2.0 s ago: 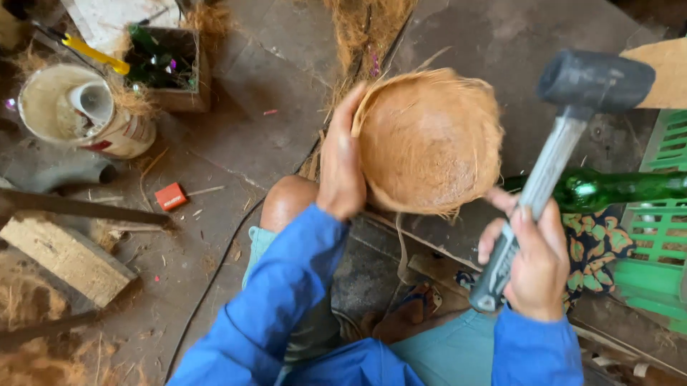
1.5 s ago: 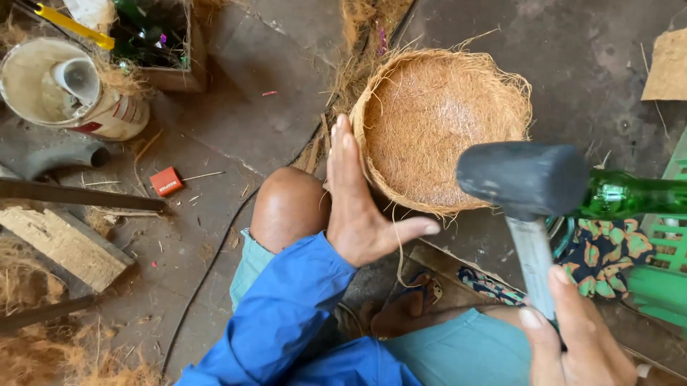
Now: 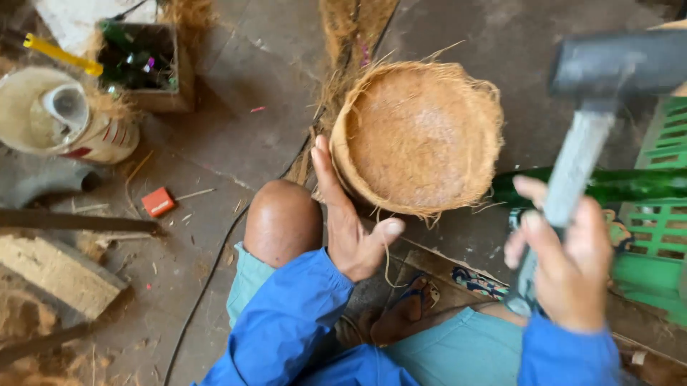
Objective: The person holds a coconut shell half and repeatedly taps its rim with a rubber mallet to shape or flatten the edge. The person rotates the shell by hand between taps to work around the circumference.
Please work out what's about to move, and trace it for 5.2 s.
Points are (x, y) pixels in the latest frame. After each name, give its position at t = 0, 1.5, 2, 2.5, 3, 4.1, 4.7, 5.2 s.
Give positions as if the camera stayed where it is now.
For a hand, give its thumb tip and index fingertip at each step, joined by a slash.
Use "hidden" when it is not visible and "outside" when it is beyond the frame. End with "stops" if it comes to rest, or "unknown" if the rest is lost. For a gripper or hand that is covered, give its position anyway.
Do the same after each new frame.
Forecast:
brown coconut fiber bowl: (416, 137) (431, 137) (432, 137) (427, 136) (430, 140) (432, 136) stops
black rubber mallet with gray handle: (576, 161) (491, 247) (483, 241) (500, 246) (578, 191) (472, 237) (503, 236) (570, 181)
left hand: (400, 225)/(316, 149) (430, 233)/(342, 137) (430, 233)/(340, 135) (432, 233)/(343, 136) (408, 234)/(341, 150) (430, 227)/(345, 131) (428, 225)/(344, 131) (432, 234)/(340, 148)
right hand: (532, 213)/(537, 206) (507, 308)/(519, 273) (503, 308)/(509, 268) (519, 307)/(526, 270) (521, 243)/(530, 238) (496, 299)/(500, 261) (522, 296)/(530, 256) (534, 235)/(545, 226)

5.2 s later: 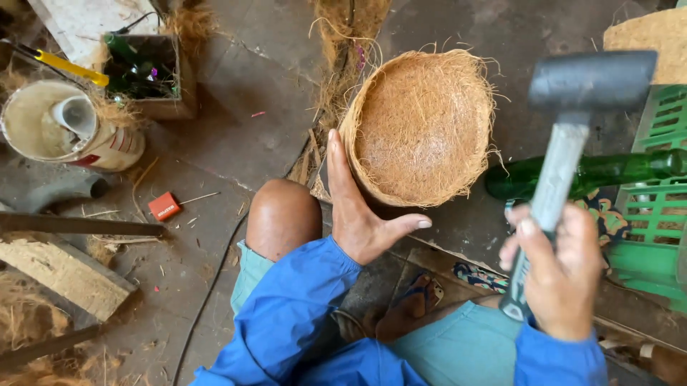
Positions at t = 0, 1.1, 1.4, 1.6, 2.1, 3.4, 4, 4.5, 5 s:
brown coconut fiber bowl: (419, 129) (425, 109) (421, 111) (421, 109) (423, 107) (421, 117) (410, 120) stops
black rubber mallet with gray handle: (559, 169) (474, 195) (495, 196) (500, 200) (478, 198) (537, 103) (501, 220) stops
left hand: (426, 224)/(335, 143) (416, 194)/(332, 103) (416, 194)/(332, 102) (415, 193)/(333, 102) (416, 193)/(331, 103) (344, 153)/(334, 96) (419, 208)/(325, 122) (419, 203)/(327, 116) (418, 203)/(328, 117)
right hand: (526, 223)/(536, 214) (511, 255)/(509, 213) (520, 253)/(522, 213) (525, 256)/(530, 220) (510, 255)/(506, 213) (513, 147)/(505, 141) (514, 281)/(524, 243) (514, 275)/(517, 238) (512, 276)/(520, 238)

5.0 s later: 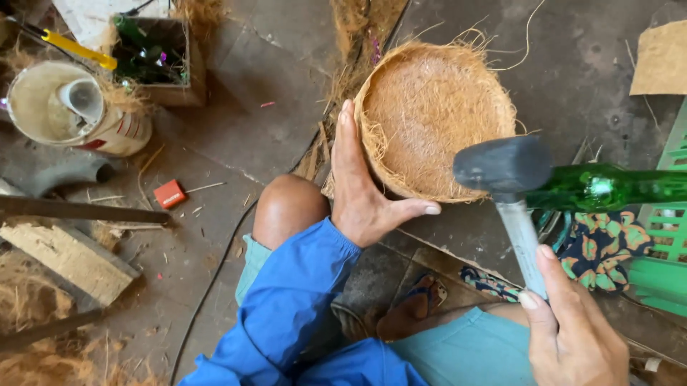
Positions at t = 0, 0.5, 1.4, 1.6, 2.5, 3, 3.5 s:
brown coconut fiber bowl: (435, 122) (435, 122) (423, 122) (423, 120) (408, 114) (402, 114) (407, 116)
black rubber mallet with gray handle: (520, 228) (517, 221) (680, 177) (677, 194) (542, 178) (541, 168) (592, 149)
left hand: (436, 209)/(347, 113) (433, 210)/(339, 113) (360, 157)/(335, 89) (413, 208)/(343, 119) (435, 204)/(349, 130) (436, 207)/(348, 130) (440, 213)/(349, 132)
right hand: (531, 290)/(543, 251) (532, 286)/(563, 232) (616, 231)/(614, 196) outside (586, 161)/(572, 194) (575, 151)/(575, 174) (598, 165)/(616, 159)

